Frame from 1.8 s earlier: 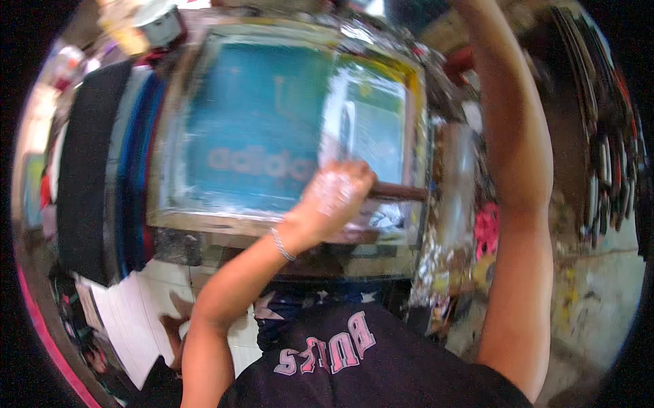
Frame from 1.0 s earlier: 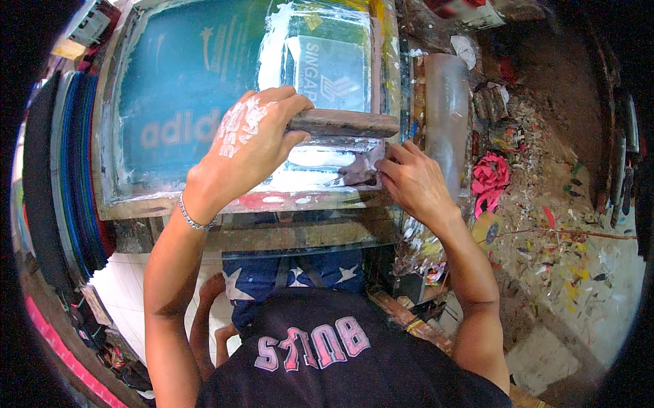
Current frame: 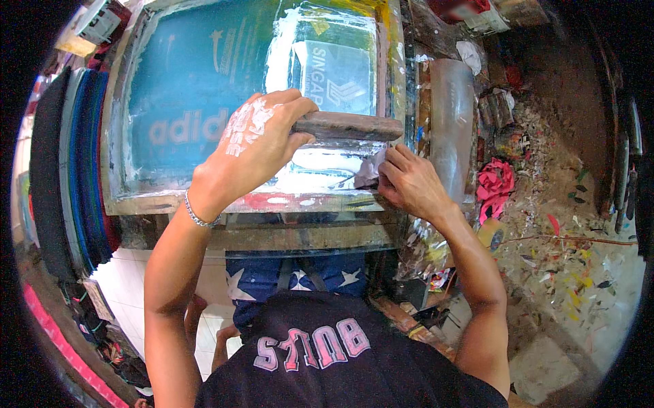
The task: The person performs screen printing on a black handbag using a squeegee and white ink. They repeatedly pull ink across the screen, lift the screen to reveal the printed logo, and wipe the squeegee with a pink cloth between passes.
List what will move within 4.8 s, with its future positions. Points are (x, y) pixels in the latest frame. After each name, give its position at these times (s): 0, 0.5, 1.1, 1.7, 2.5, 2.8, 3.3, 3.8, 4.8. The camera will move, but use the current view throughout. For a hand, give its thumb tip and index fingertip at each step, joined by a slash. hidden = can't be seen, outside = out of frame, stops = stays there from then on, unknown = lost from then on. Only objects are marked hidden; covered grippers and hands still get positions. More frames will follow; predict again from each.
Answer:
wooden squeegee: (342, 126) (340, 127) (329, 123) (326, 122) (345, 125) (348, 126) stops
small pink cloth scrap: hidden hidden hidden (488, 211) (342, 177) (339, 184) (351, 181) (386, 190) (387, 176)
left hand: (306, 138)/(307, 111) (303, 136)/(303, 112) (290, 134)/(292, 108) (284, 134)/(289, 107) (308, 135)/(308, 109) stops
right hand: (385, 182)/(387, 173) (385, 187)/(384, 177) (482, 210)/(483, 209) (497, 215)/(495, 214) (364, 183)/(350, 175) (358, 181)/(350, 181) (368, 184)/(368, 185) (398, 193)/(394, 188) (395, 185)/(391, 179)

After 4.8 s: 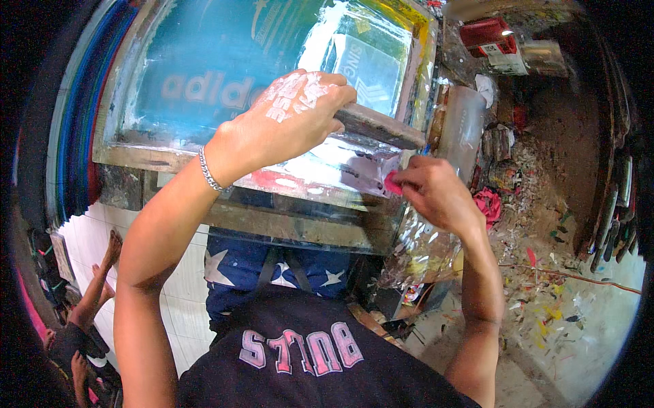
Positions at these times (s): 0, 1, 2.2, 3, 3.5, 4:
wooden squeegee: (376, 125) (377, 127) (367, 134) (372, 144) (342, 126) (335, 164)
small pink cloth scrap: (392, 183) (375, 184) (428, 96) hidden hidden hidden
left hand: (336, 124)/(341, 102) (333, 123)/(342, 99) (332, 127)/(337, 120) (343, 142)/(348, 134) (288, 156)/(289, 109) (240, 188)/(243, 161)
right hand: (399, 192)/(395, 186) (388, 191)/(385, 187) (443, 97)/(428, 90) outside (365, 143)/(371, 123) (356, 182)/(349, 160)

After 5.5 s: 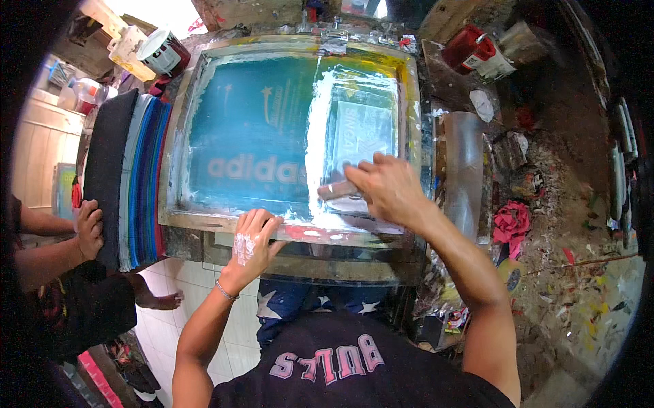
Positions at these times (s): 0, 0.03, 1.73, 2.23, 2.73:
wood-framed teal printing screen: (291, 138) (292, 137) (331, 24) (314, 9) outside
black fabric handbag: hidden hidden (356, 188) (361, 144) (341, 173)
left hand: (280, 243)/(280, 222) (280, 243)/(280, 221) (241, 73)/(237, 57) (342, 227)/(346, 209) (290, 200)/(288, 185)
right hand: (363, 176)/(355, 168) (364, 188)/(356, 180) outside/(482, 56) unknown

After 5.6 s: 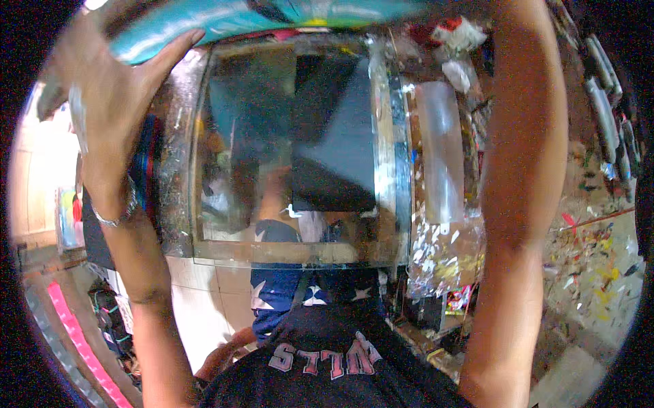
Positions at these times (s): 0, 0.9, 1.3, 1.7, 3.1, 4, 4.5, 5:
wooden squeegee: hidden (329, 151) (327, 185) (330, 132) (323, 56) (328, 166) (330, 197) (330, 81)
wood-framed teal printing screen: (266, 15) (264, 131) (260, 131) (265, 132) (264, 134) (261, 132) (262, 127) (268, 130)
left hand: (179, 44)/(120, 4) (268, 227)/(261, 205) (269, 225)/(259, 206) (267, 229)/(260, 211) (269, 234)/(261, 215) (270, 226)/(260, 207) (270, 227)/(260, 209) (267, 229)/(258, 213)
right hand: outside (341, 161)/(343, 148) (351, 185)/(347, 175) (345, 138)/(340, 131) (335, 64)/(331, 50) (350, 171)/(346, 164) (352, 198)/(345, 190) (345, 85)/(343, 74)

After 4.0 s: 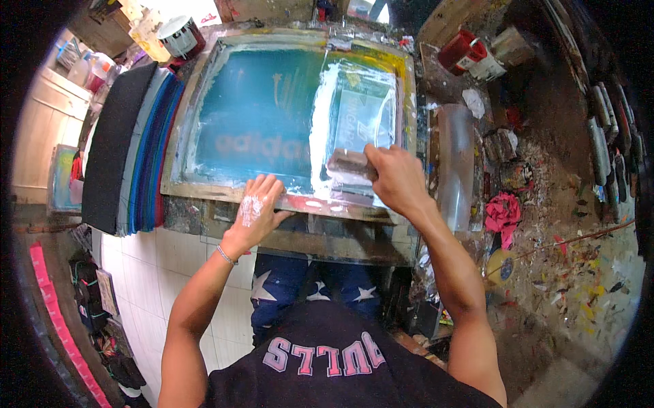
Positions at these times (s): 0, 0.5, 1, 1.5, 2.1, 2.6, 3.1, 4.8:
wooden squeegee: (356, 163) (353, 193) (364, 86) (366, 63) (358, 174) (358, 65) (351, 176) hidden
wood-framed teal printing screen: (293, 120) (295, 116) (299, 120) (298, 121) (293, 117) (295, 122) (296, 119) outside
left hand: (285, 214)/(280, 193) (285, 215)/(279, 195) (282, 217)/(277, 199) (280, 223)/(277, 202) (285, 216)/(281, 196) (284, 222)/(279, 201) (284, 213)/(279, 195) (316, 195)/(316, 189)
right hand: (375, 171)/(373, 164) (373, 197)/(368, 188) (377, 93)/(377, 82) (381, 70)/(377, 61) (377, 176)/(375, 170) (369, 77)/(369, 62) (366, 179)/(364, 170) unknown

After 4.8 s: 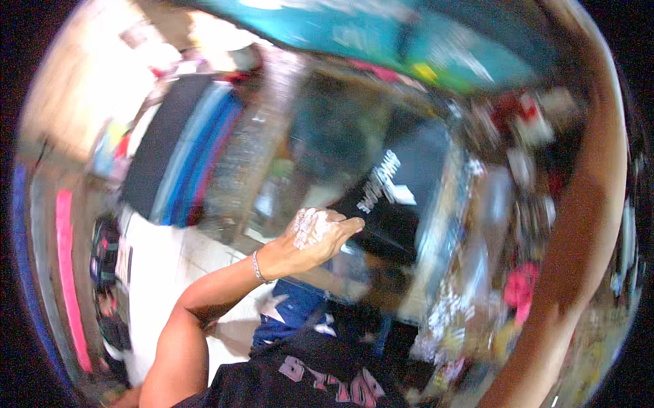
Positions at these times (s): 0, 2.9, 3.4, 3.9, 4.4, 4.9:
wood-framed teal printing screen: (388, 36) hidden hidden (395, 53) (341, 155) (339, 159)
black fabric handbag: (393, 189) (122, 144) hidden hidden hidden hidden
black fabric handbag: hidden hidden (403, 187) (420, 192) hidden hidden

